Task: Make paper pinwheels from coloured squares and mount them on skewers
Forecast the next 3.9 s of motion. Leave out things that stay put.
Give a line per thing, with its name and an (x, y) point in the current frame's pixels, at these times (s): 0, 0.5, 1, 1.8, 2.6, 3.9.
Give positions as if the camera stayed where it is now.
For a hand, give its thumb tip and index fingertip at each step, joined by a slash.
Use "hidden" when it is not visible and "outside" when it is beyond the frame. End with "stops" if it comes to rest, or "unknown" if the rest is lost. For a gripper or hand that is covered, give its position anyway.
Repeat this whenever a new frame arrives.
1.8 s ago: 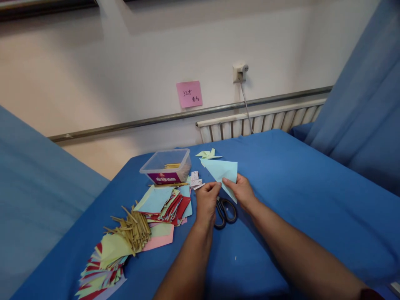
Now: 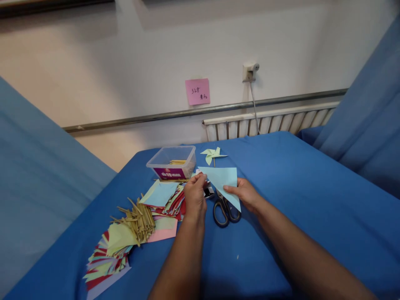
light blue paper square: (224, 179) (223, 179) (229, 173) (220, 182) (237, 168) (224, 173)
left hand: (208, 175)/(206, 177) (203, 173)/(201, 175) (223, 180)/(224, 183) (202, 174)/(201, 176) (239, 189)/(238, 196) (220, 177)/(221, 181)
right hand: (224, 188)/(220, 183) (225, 187)/(222, 183) (227, 179)/(227, 176) (222, 192)/(219, 188) (235, 174)/(235, 171) (238, 171)/(231, 172)

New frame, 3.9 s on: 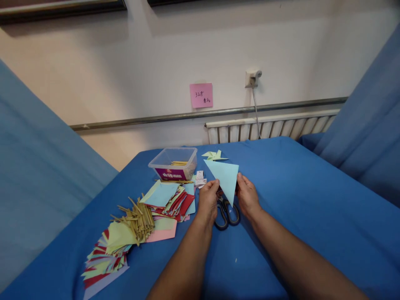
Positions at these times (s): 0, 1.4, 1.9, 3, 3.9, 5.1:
light blue paper square: (225, 176) (229, 176) (223, 175) (227, 175) (210, 167) hidden
dark-handled scissors: (225, 207) (225, 207) (225, 207) (225, 207) (225, 207) (234, 173)
left hand: (221, 179)/(222, 183) (224, 179)/(225, 178) (224, 180)/(216, 172) (222, 180)/(219, 175) (210, 175)/(209, 173) unknown
right hand: (239, 174)/(232, 175) (233, 178)/(234, 178) (233, 179)/(234, 178) (247, 170)/(245, 178) (224, 193)/(230, 199) (231, 179)/(229, 181)

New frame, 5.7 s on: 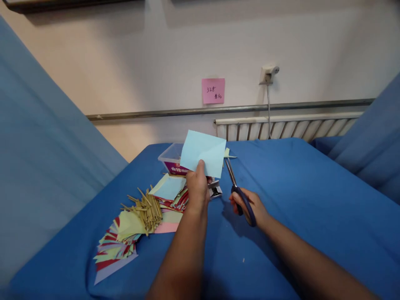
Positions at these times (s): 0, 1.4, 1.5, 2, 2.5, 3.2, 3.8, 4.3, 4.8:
dark-handled scissors: (237, 193) (227, 205) stops
right hand: (231, 195)/(230, 201) (223, 210)/(229, 217) (223, 210)/(228, 217) (225, 207)/(227, 215) (224, 208)/(228, 217) stops

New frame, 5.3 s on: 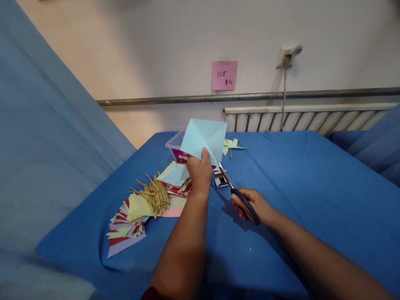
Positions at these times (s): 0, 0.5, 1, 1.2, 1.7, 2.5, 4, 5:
light blue paper square: (204, 140) (204, 141) (206, 141) (206, 141) (209, 142) (212, 143) stops
left hand: (205, 148)/(206, 150) (205, 148)/(205, 150) (206, 149)/(207, 151) (206, 149)/(207, 151) (208, 149)/(209, 150) (211, 150)/(211, 151) stops

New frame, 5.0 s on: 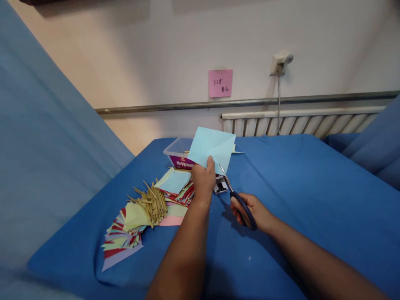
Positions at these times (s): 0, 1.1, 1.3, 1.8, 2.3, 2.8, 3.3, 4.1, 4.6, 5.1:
light blue paper square: (212, 149) (216, 150) (215, 150) (216, 150) (216, 149) (217, 150) (218, 150) (220, 150) stops

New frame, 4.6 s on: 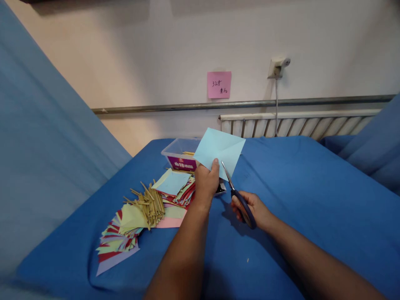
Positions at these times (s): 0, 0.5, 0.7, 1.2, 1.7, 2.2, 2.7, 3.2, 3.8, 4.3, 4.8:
light blue paper square: (220, 152) (220, 151) (220, 151) (221, 152) (221, 152) (221, 152) (222, 152) (222, 153) (222, 153) (217, 152) (207, 150)
dark-handled scissors: (235, 193) (235, 193) (235, 193) (235, 193) (235, 193) (235, 193) (235, 193) (235, 192) (235, 192) (234, 193) (258, 176)
left hand: (217, 160)/(216, 158) (217, 159)/(217, 159) (217, 159)/(217, 159) (218, 160)/(218, 158) (218, 160)/(218, 158) (219, 160)/(218, 158) (219, 160)/(218, 159) (219, 160)/(218, 159) (218, 160)/(217, 158) (215, 159)/(214, 159) (208, 157)/(203, 154)
right hand: (230, 198)/(233, 206) (229, 197)/(234, 207) (230, 198)/(233, 206) (229, 197)/(233, 206) (230, 196)/(233, 206) (230, 198)/(233, 205) (230, 197)/(233, 205) (230, 195)/(234, 206) (230, 195)/(234, 206) (230, 197)/(233, 207) (255, 174)/(248, 183)

